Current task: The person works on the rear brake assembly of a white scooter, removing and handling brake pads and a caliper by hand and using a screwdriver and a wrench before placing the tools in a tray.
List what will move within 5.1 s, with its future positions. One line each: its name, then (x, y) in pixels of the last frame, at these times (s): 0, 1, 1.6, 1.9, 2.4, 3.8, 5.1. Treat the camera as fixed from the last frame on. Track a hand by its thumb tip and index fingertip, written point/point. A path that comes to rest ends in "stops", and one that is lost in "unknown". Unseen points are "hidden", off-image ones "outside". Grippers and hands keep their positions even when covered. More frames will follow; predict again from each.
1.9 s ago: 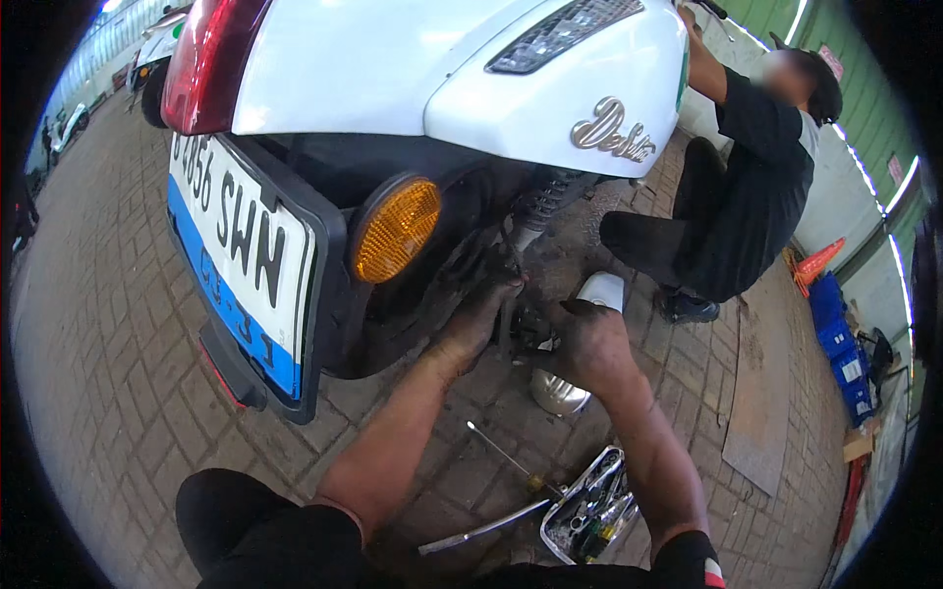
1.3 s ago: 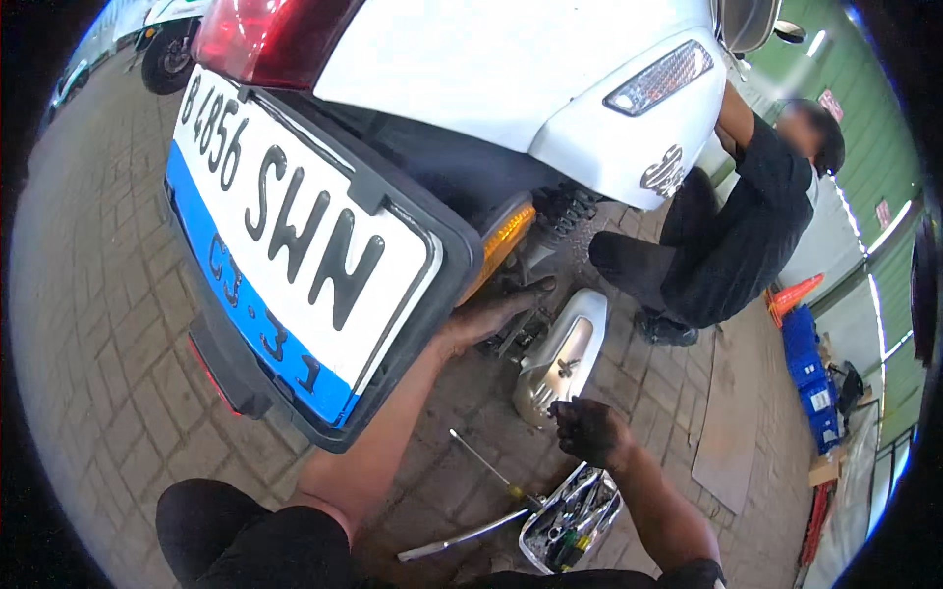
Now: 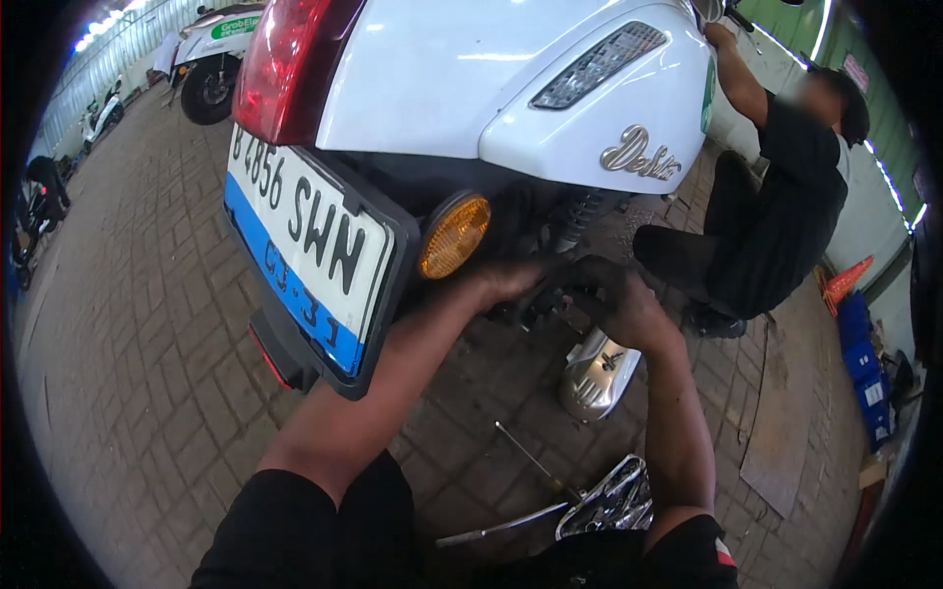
dark metal brake caliper: (542, 303) (546, 315) (557, 332) (557, 322) (577, 318) (572, 326) (570, 329)
dark brake pad: (569, 290) (568, 304) (571, 330) (581, 322) (595, 314) (583, 320) (583, 318)
left hand: (573, 261)/(569, 269) (565, 277)/(557, 282) (574, 304)/(576, 311) (573, 298)/(561, 298) (586, 292)/(571, 289) (564, 284)/(592, 291) (568, 296)/(577, 302)
right hand: (575, 303)/(568, 281) (563, 327)/(565, 308) (573, 338)/(582, 328) (586, 331)/(592, 327) (597, 320)/(605, 323) (598, 318)/(596, 311) (593, 313)/(595, 304)

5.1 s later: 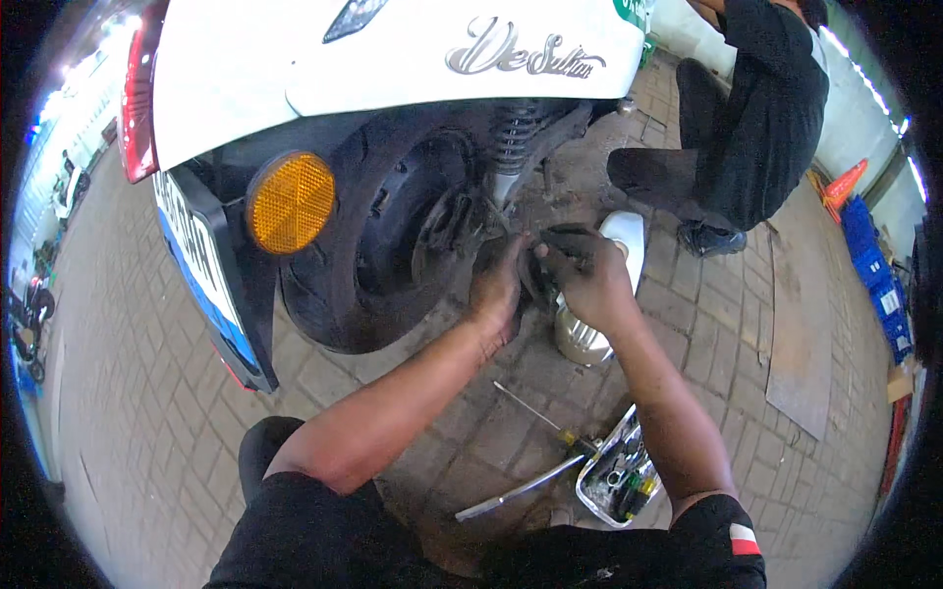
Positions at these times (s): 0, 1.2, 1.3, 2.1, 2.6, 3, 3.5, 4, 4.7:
dark metal brake caliper: (530, 271) (536, 252) (537, 247) (531, 239) (542, 249) (558, 231) (558, 216) stops
long yellow-handled screwdriver: (548, 423) (548, 423) (548, 423) (548, 423) (553, 426) (667, 371) (622, 339) (605, 354) (592, 358)
dark brake pad: (541, 256) (546, 240) (546, 235) hidden hidden hidden hidden hidden hidden
left hand: (521, 236)/(537, 240) (524, 207)/(552, 215) (519, 204)/(553, 213) (513, 204)/(554, 210) (507, 213)/(552, 215) (522, 203)/(556, 195) (522, 184)/(554, 176) (515, 185)/(549, 172) (513, 186)/(547, 173)
right hand: (548, 248)/(553, 237) (581, 283)/(574, 255) (581, 282)/(571, 255) (665, 446)/(672, 436) (578, 459)/(590, 435) (691, 469)/(709, 437) (640, 458)/(682, 406) (605, 451)/(644, 402) (593, 459)/(623, 407)

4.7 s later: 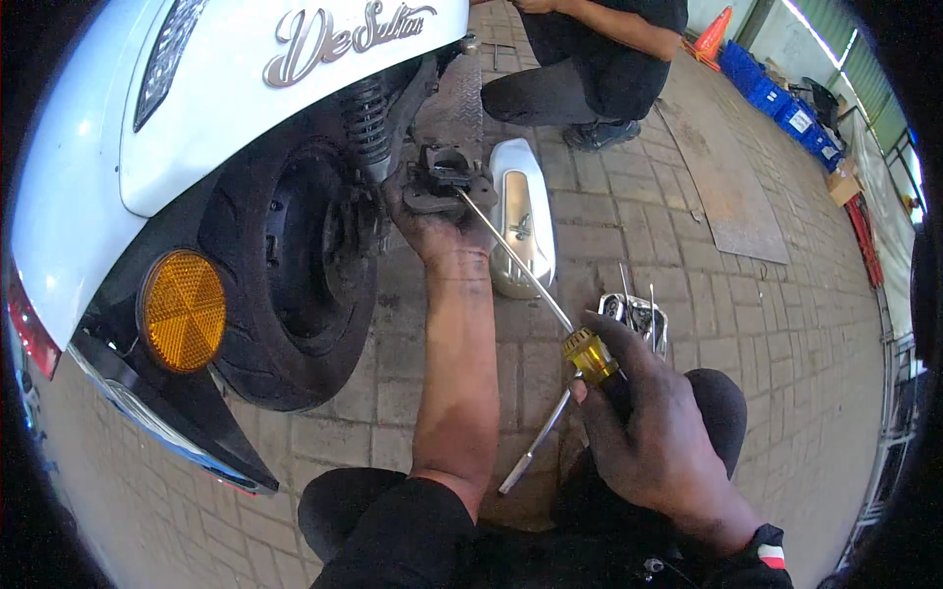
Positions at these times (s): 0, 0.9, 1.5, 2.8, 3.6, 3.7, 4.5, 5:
dark metal brake caliper: (442, 180) (448, 178) (438, 226) (446, 236) (425, 235) (432, 233) (429, 247) (433, 220)
long yellow-handled screwdriver: (548, 302) (567, 318) (631, 340) hidden hidden hidden hidden (624, 358)
left hand: (393, 169)/(421, 140) (400, 171)/(427, 146) (395, 199)/(430, 189) (407, 213)/(432, 205) (392, 210)/(417, 198) (394, 209)/(419, 196) (378, 239)/(414, 206) (404, 192)/(431, 181)
right hand: (597, 391)/(599, 330) (613, 422)/(620, 348) (637, 377)/(646, 360) (484, 213)/(481, 230) (477, 232)/(470, 232) (479, 226)/(469, 225) (622, 373)/(628, 375) (618, 365)/(619, 352)

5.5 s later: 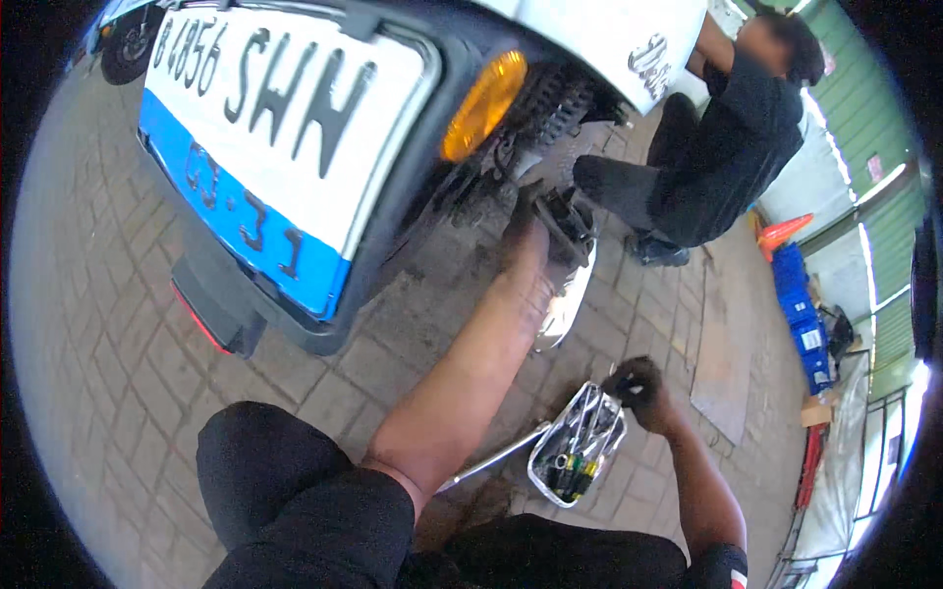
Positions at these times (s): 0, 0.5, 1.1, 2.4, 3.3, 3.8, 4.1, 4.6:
dark metal brake caliper: (564, 225) (562, 228) (550, 222) (543, 237) (542, 239) (535, 238) (544, 229) (546, 230)
dark brake pad: (628, 389) (624, 253) (569, 229) (559, 230) (559, 230) (554, 230) (564, 224) (565, 221)
left hand: (536, 178)/(558, 186) (552, 196)/(573, 199) (514, 174)/(542, 181) (531, 182)/(565, 196) (526, 188)/(562, 203) (532, 188)/(563, 203) (531, 187)/(563, 200) (531, 197)/(561, 201)
right hand: (617, 388)/(612, 380) (650, 282)/(645, 255) (569, 256)/(566, 230) (574, 251)/(563, 224) (580, 269)/(565, 248) (576, 274)/(558, 245) (578, 294)/(560, 248) (571, 274)/(559, 235)

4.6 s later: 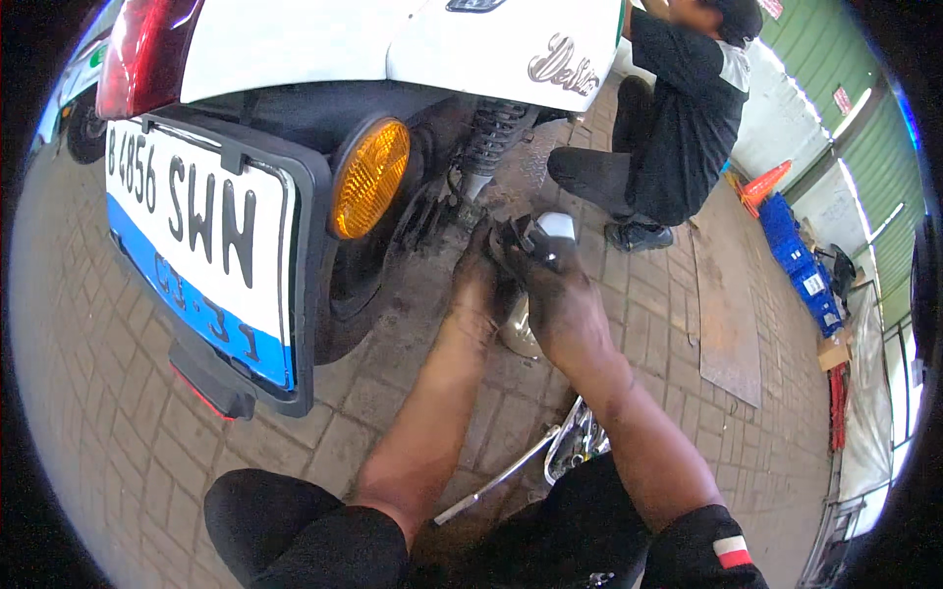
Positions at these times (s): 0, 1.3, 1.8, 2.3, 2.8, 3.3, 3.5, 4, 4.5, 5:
dark metal brake caliper: (511, 246) (499, 253) (496, 255) (486, 256) (475, 257) (465, 251) (478, 251) (484, 261) (491, 266) (486, 269)
dark brake pad: (523, 236) (509, 244) (507, 246) hidden hidden hidden hidden hidden hidden hidden
thin metal caliper pin: hidden hidden hidden hidden hidden hidden hidden (546, 295) (555, 302) (556, 251)
left hand: (490, 216)/(521, 213) (485, 207)/(516, 212) (477, 211)/(512, 212) (477, 213)/(513, 213) (459, 220)/(495, 218) (424, 228)/(470, 213) (427, 228)/(474, 209) (437, 232)/(466, 208) (448, 237)/(471, 227) (460, 243)/(482, 233)
right hand: (539, 288)/(519, 252) (545, 264)/(522, 243) (542, 269)/(519, 246) (533, 274)/(505, 252) (575, 260)/(565, 224) (589, 430)/(586, 427) (584, 433)/(583, 430) (549, 302)/(550, 300) (559, 308)/(562, 309) (577, 261)/(578, 245)

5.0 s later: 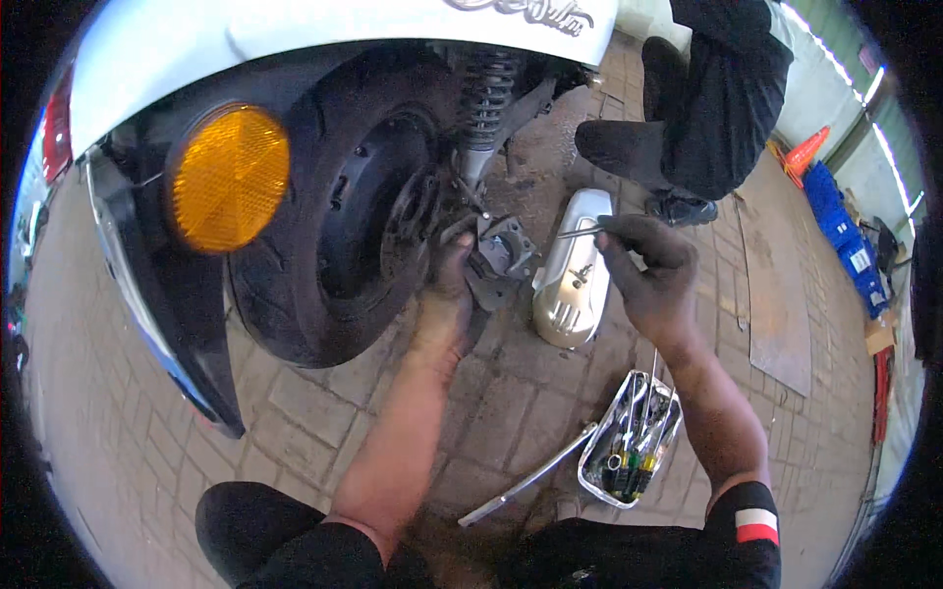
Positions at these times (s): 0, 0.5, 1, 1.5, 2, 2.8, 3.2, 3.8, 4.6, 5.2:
dark metal brake caliper: (500, 258) (510, 257) (510, 258) (514, 249) hidden hidden hidden (484, 270) (503, 263) (510, 265)
thin metal caliper pin: (581, 233) (548, 239) (545, 243) (546, 236) hidden hidden hidden hidden hidden hidden
thin metal caliper pin: (581, 277) (581, 277) (581, 277) hidden hidden hidden hidden (577, 278) (581, 235) (551, 234)
left hand: (464, 230)/(495, 216) (478, 231)/(498, 215) (486, 238)/(485, 224) (486, 242)/(490, 213) (502, 252)/(490, 214) (492, 250)/(476, 227) (513, 256)/(495, 223) (451, 250)/(450, 231) (474, 251)/(470, 231) (473, 238)/(491, 230)
right hand: (606, 244)/(607, 225) (575, 248)/(569, 229) (564, 244)/(571, 241) (570, 239)/(565, 223) (576, 244)/(560, 231) (563, 249)/(537, 243) (571, 261)/(566, 250) (584, 281)/(588, 278) (600, 245)/(596, 234) (552, 244)/(548, 234)

